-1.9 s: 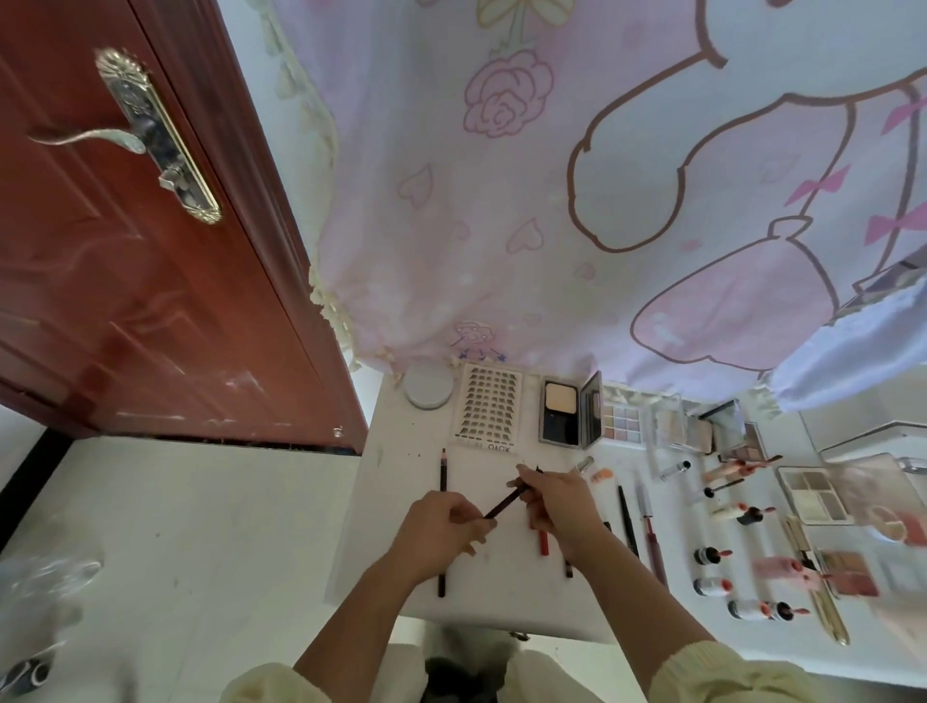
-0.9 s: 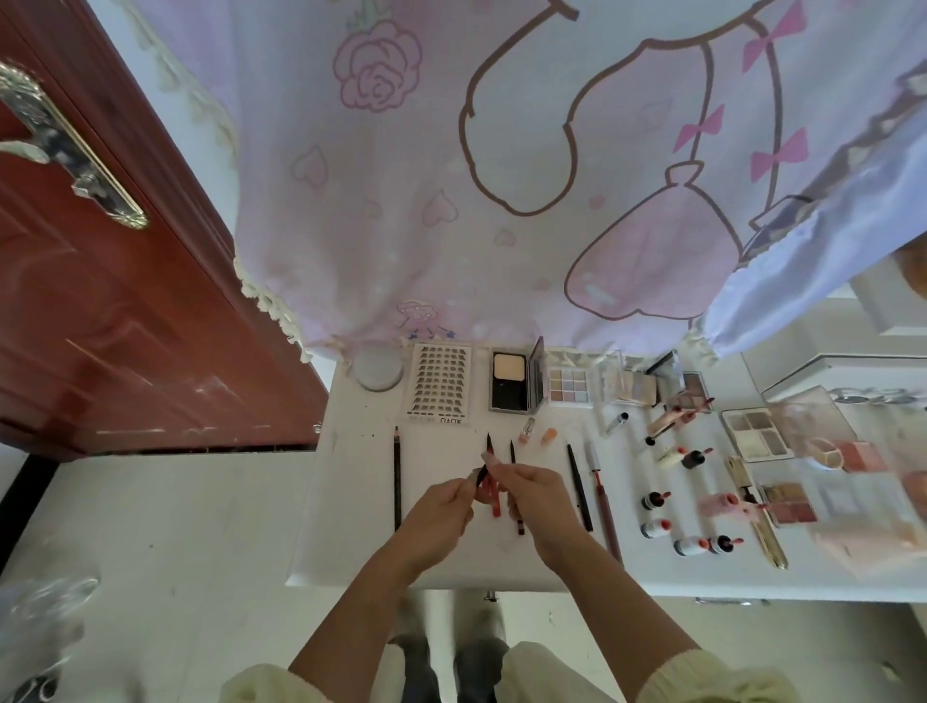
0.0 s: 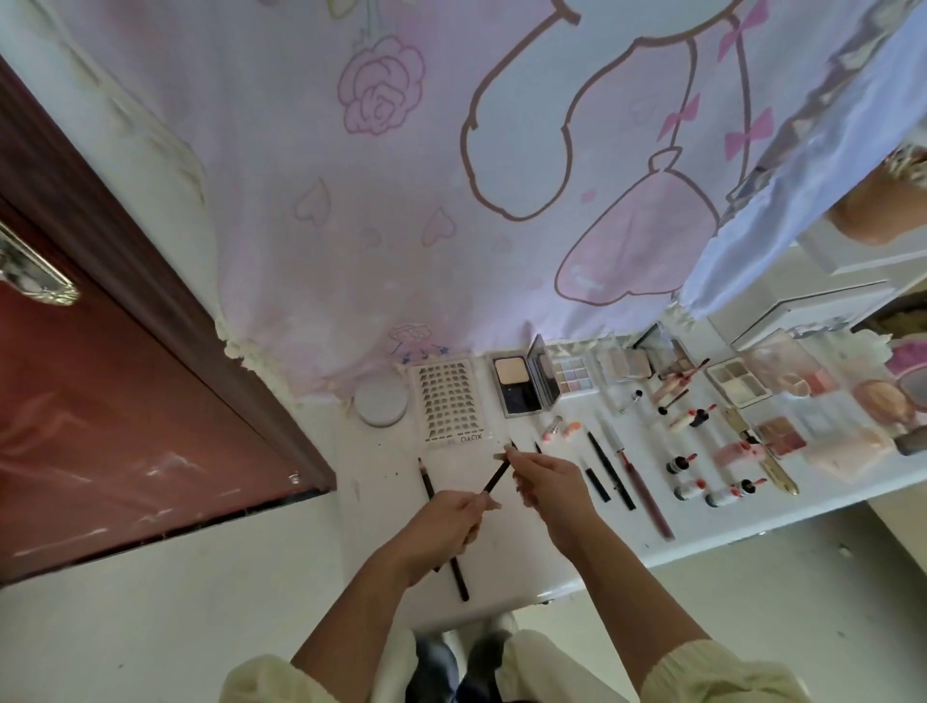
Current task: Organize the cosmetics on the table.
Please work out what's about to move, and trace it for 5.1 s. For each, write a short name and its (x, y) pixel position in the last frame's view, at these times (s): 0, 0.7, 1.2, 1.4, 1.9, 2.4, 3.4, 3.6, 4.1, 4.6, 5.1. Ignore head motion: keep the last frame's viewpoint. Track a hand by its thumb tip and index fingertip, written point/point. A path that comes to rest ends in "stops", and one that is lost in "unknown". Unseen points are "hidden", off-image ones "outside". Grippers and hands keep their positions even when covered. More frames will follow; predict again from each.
black eyeliner pen: (488, 488) (487, 477) (491, 481) (492, 480) (496, 474) (470, 469) stops
short black eyeliner cap: (501, 468) (525, 491) (508, 493) (500, 491) (498, 489) (499, 491) (489, 483) stops
long black makeup pencil: (445, 539) (445, 539) (445, 539) (445, 539) (445, 539) (445, 539) (436, 522) (438, 519) (451, 526) (453, 529) (453, 493)
left hand: (486, 487)/(504, 504) (485, 464)/(480, 473) (484, 480)/(479, 484) (487, 480)/(477, 478) (483, 481)/(481, 483) (468, 471)/(464, 476) (419, 493)/(425, 508) (412, 473)/(421, 492) (421, 433)/(439, 432) (430, 433)/(444, 433) (402, 434)/(411, 436)
right hand: (507, 448)/(497, 459) (516, 461)/(525, 487) (494, 468)/(497, 468) (495, 467)/(495, 465) (503, 474)/(498, 469) (503, 476)/(495, 471) (441, 529)/(453, 527) (445, 526)/(457, 527) (445, 517)/(459, 528) (441, 517)/(454, 532) (452, 491)/(462, 498)

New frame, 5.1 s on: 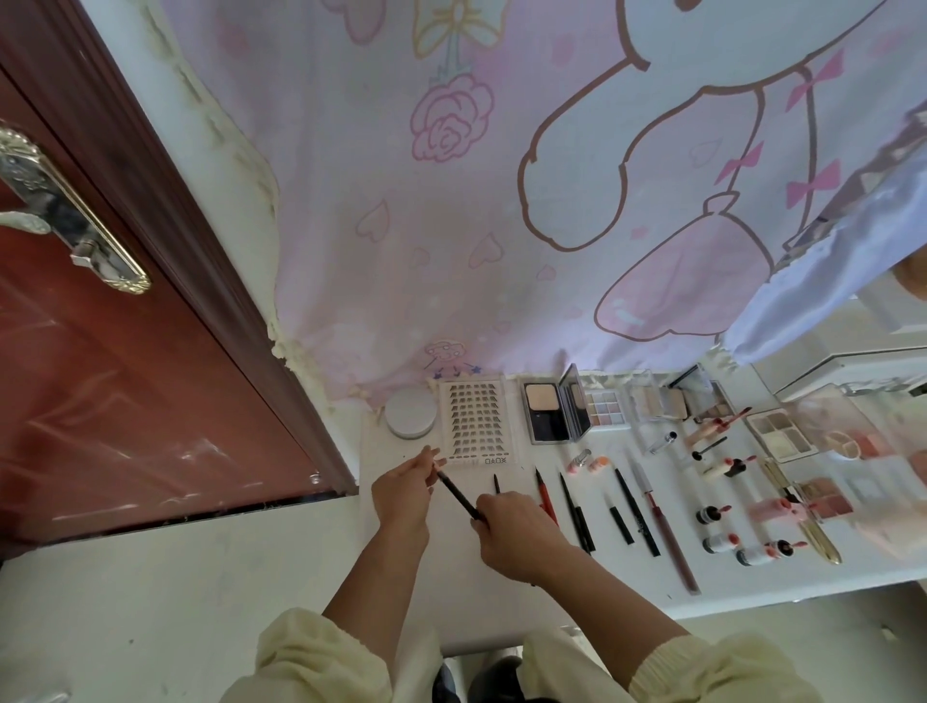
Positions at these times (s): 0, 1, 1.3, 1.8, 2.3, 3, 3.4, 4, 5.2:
long black makeup pencil: (475, 515) (489, 544) (478, 561) (469, 560) (470, 568) stops
clear false eyelash box: (477, 422) (477, 422) (477, 422) (477, 422) (477, 422) (477, 422) (477, 422) (475, 416) (484, 379)
left hand: (429, 449)/(437, 451) (436, 484)/(434, 486) (448, 513)/(442, 517) (459, 520)/(450, 522) (459, 523)/(447, 525) (449, 498)/(442, 504) (441, 449)/(431, 442) (456, 423)/(462, 439) (452, 387)/(472, 379)
right hand: (473, 513)/(482, 521) (481, 533)/(491, 546) (467, 544)/(481, 553) (463, 546)/(473, 551) (467, 559)/(473, 561) (476, 528)/(486, 529) (512, 447)/(523, 444) (504, 429)/(522, 439) (531, 426)/(526, 402)

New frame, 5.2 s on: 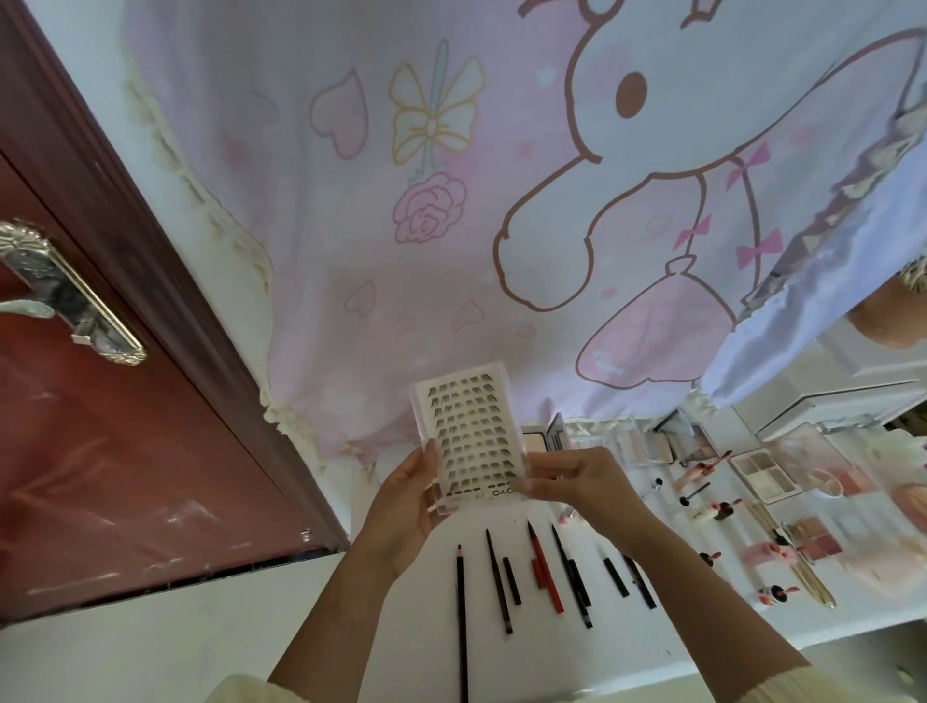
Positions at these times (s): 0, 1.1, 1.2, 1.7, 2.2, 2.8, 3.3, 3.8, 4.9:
clear false eyelash box: (469, 438) (502, 473) (502, 477) (493, 440) (495, 446) (508, 450) (511, 454) (500, 475) (530, 464)
left hand: (439, 448)/(458, 438) (483, 469)/(494, 487) (482, 465)/(492, 483) (458, 449)/(469, 447) (461, 460)/(468, 465) (458, 423)/(479, 440) (493, 420)/(481, 402) (516, 413)/(469, 399) (501, 439)/(490, 383)
right hand: (516, 486)/(511, 461) (560, 426)/(552, 447) (553, 441)/(555, 456) (546, 434)/(539, 446) (545, 376)/(543, 439) (557, 439)/(558, 450) (549, 510)/(550, 507) (511, 476)/(545, 502) (563, 454)/(529, 446)

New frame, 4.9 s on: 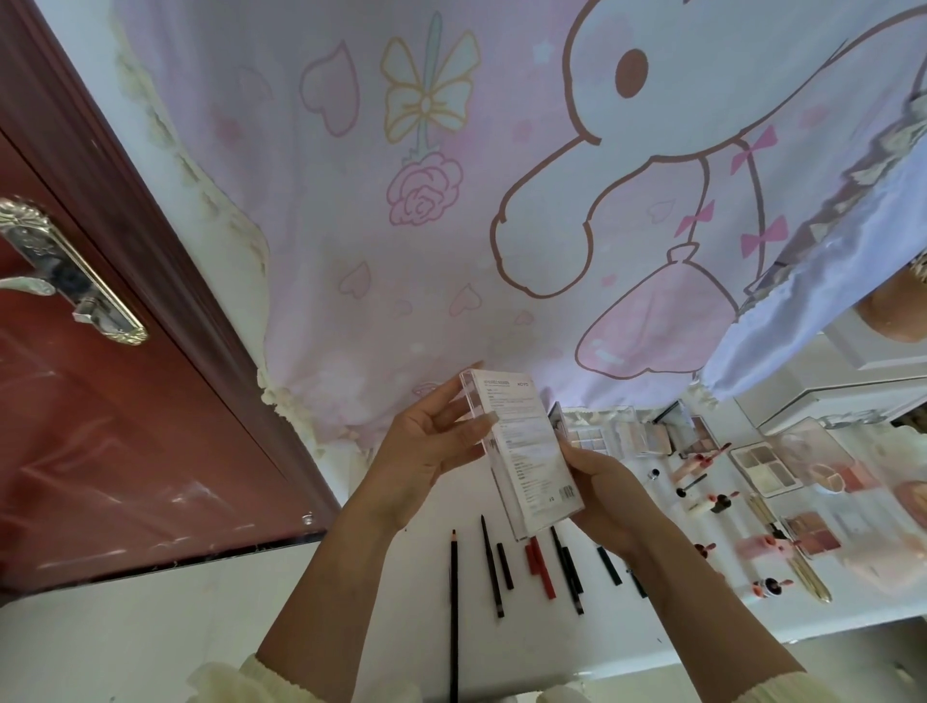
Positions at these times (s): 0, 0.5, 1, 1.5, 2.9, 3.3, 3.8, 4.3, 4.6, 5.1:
clear false eyelash box: (523, 449) (519, 419) (517, 410) (458, 405) (432, 467) (451, 449) (472, 445) stops
left hand: (493, 423)/(484, 368) (481, 393)/(504, 389) (484, 420)/(481, 407) (453, 372)/(460, 379) (402, 420)/(456, 419) (417, 412)/(457, 425) (444, 437)/(467, 446) (451, 443)/(458, 452) (445, 445)/(447, 452) (418, 453)/(427, 453)
right hand: (557, 441)/(524, 433) (553, 416)/(517, 418) (544, 407)/(540, 386) (485, 421)/(479, 411) (518, 408)/(536, 430) (539, 403)/(540, 423) (541, 417)/(554, 427) (542, 422)/(556, 437) (538, 420)/(549, 431) (480, 407)/(481, 386)

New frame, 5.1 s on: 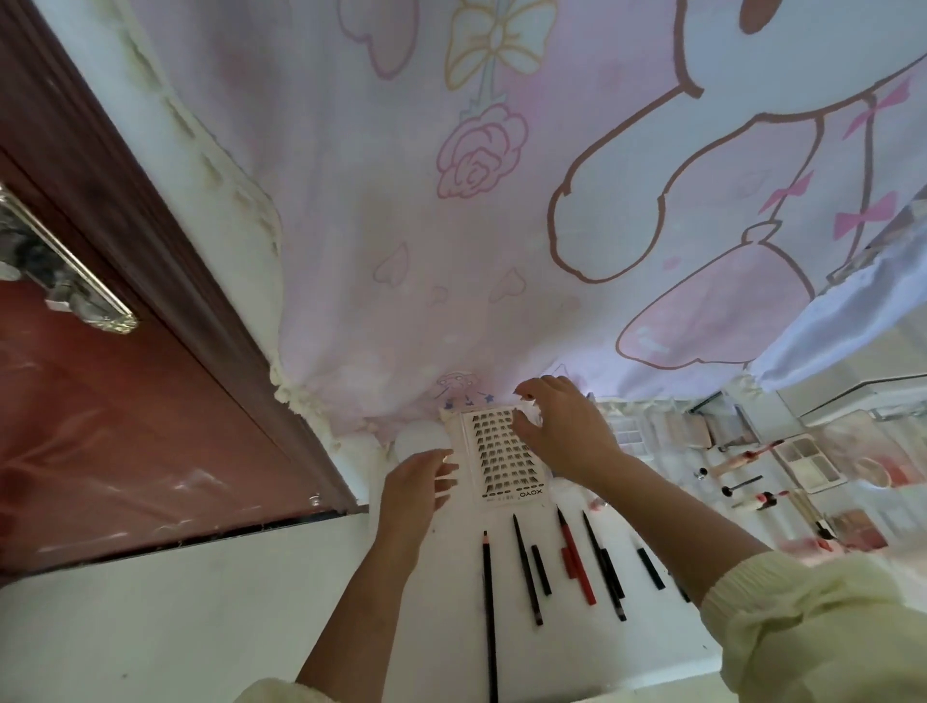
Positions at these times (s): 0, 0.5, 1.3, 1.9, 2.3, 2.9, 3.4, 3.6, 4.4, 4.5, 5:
clear false eyelash box: (504, 454) (474, 446) stops
round powder jar: (420, 442) (407, 448) (401, 488) (425, 527) (423, 525) (416, 513) (416, 512) (418, 511) (403, 499) (398, 498) (402, 470)
round powder jar lid: (420, 439) (407, 444) (407, 480) (434, 522) (431, 522) (421, 509) (420, 509) (422, 507) (425, 478) (443, 469) (438, 498)
left hand: (443, 455)/(453, 455) (390, 453)/(412, 443) (386, 454)/(428, 464) (408, 471)/(448, 485) (391, 465)/(445, 482) (379, 454)/(433, 471) (385, 453)/(441, 476) (386, 453)/(440, 473) (381, 455)/(420, 477) (374, 466)/(413, 483) (382, 450)/(394, 459)
right hand: (513, 406)/(513, 381) (409, 474)/(426, 408) (390, 517)/(418, 455) (417, 573)/(422, 476) (412, 548)/(440, 482) (407, 539)/(428, 450) (400, 541)/(428, 439) (401, 538)/(426, 421) (408, 506)/(445, 414) (421, 488)/(463, 425) (412, 517)/(445, 477)

